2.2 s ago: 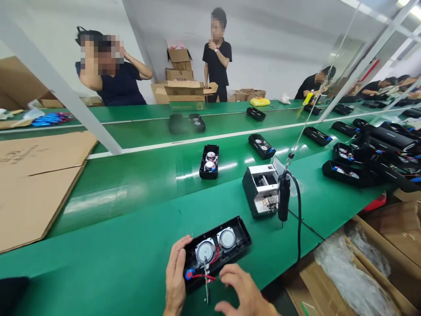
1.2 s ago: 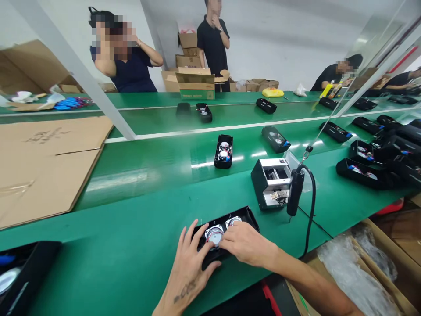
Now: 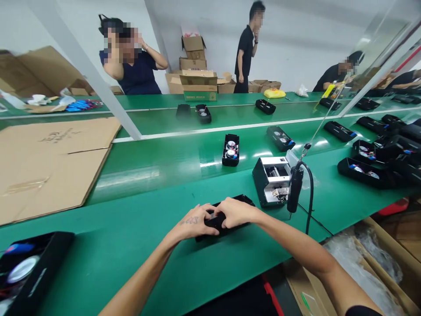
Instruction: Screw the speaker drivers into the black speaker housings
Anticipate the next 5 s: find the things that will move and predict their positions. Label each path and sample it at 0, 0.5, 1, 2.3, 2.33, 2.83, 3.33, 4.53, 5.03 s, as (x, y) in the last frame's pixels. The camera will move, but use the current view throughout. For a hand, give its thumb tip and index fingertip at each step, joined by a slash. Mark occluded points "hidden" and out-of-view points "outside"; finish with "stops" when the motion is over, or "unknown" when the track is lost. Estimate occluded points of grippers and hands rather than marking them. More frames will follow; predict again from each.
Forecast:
black corded electric screwdriver: (295, 189) (295, 189) (295, 189) (319, 180) (316, 179) (328, 183) (299, 184) (277, 199) (272, 204)
left hand: (219, 233)/(211, 232) (220, 229)/(209, 230) (220, 232)/(213, 232) (224, 231)/(222, 228) stops
right hand: (225, 227)/(214, 223) (220, 230)/(215, 221) (219, 231)/(213, 221) (296, 176)/(305, 172) (294, 175)/(301, 172) (299, 178)/(311, 171) (281, 185)/(286, 181) (253, 200)/(261, 189) (248, 204)/(254, 198)

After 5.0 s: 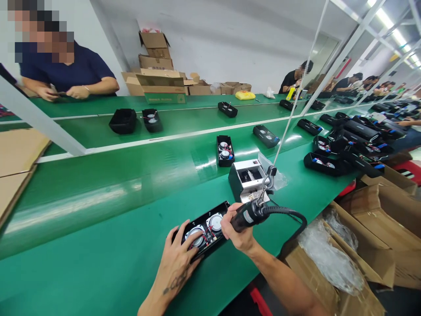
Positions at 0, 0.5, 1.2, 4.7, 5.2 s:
black speaker housing with two drivers: (205, 232) (208, 231) (208, 232) (175, 164) (175, 164)
black corded electric screwdriver: (247, 216) (238, 224) hidden (265, 193) (265, 193)
right hand: (221, 222)/(228, 212) (212, 229)/(221, 220) unknown

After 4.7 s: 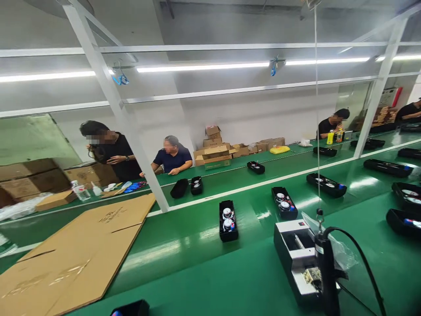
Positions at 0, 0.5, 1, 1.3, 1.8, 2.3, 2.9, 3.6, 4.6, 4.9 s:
black corded electric screwdriver: (327, 272) (327, 272) (327, 272) (327, 272) (327, 272) (327, 272) (327, 272) (327, 272) (327, 272) (327, 264)

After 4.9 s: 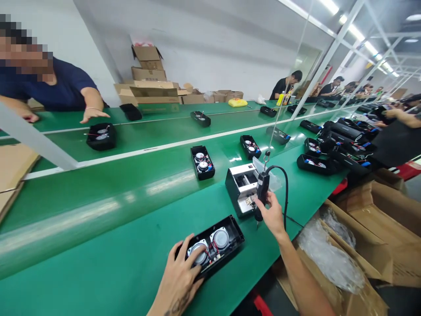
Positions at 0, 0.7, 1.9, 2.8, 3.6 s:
black speaker housing with two drivers: (210, 248) (210, 239) (208, 243) (209, 241) (210, 240)
black corded electric screwdriver: (262, 194) (276, 186) (252, 227) (274, 185) (281, 187)
left hand: (206, 278)/(201, 271) (203, 260)/(202, 260) (205, 264)/(203, 262) (204, 260)/(202, 261) (203, 259)/(201, 262)
right hand: (257, 200)/(262, 194) (254, 188)/(262, 193) (227, 230)/(232, 223) (254, 187)/(262, 185) (260, 185)/(267, 185)

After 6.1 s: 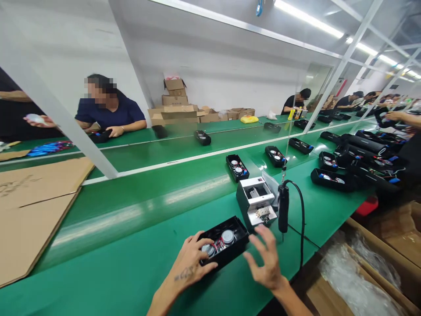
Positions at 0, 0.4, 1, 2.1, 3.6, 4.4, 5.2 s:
black speaker housing with two drivers: (219, 245) (213, 248) (212, 246) (210, 247) (208, 248) (208, 248) (218, 244)
left hand: (212, 263)/(208, 264) (201, 270)/(202, 265) (204, 270)/(201, 270) stops
right hand: (250, 247)/(253, 235) (227, 259)/(221, 258) (229, 259)/(223, 261) (231, 263)/(227, 266) (227, 266)/(227, 267) (224, 268)/(226, 267) (229, 250)/(224, 257)

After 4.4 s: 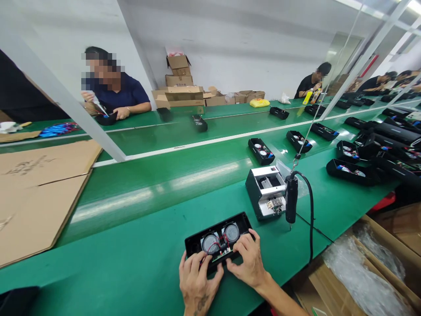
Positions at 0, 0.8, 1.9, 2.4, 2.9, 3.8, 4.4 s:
black speaker housing with two drivers: (220, 241) (230, 236) (189, 168) stops
black speaker housing with two drivers: (16, 302) (16, 302) (16, 302) (16, 302) outside (211, 262) (215, 267)
right hand: (232, 255)/(235, 255) (237, 238)/(232, 244) unknown

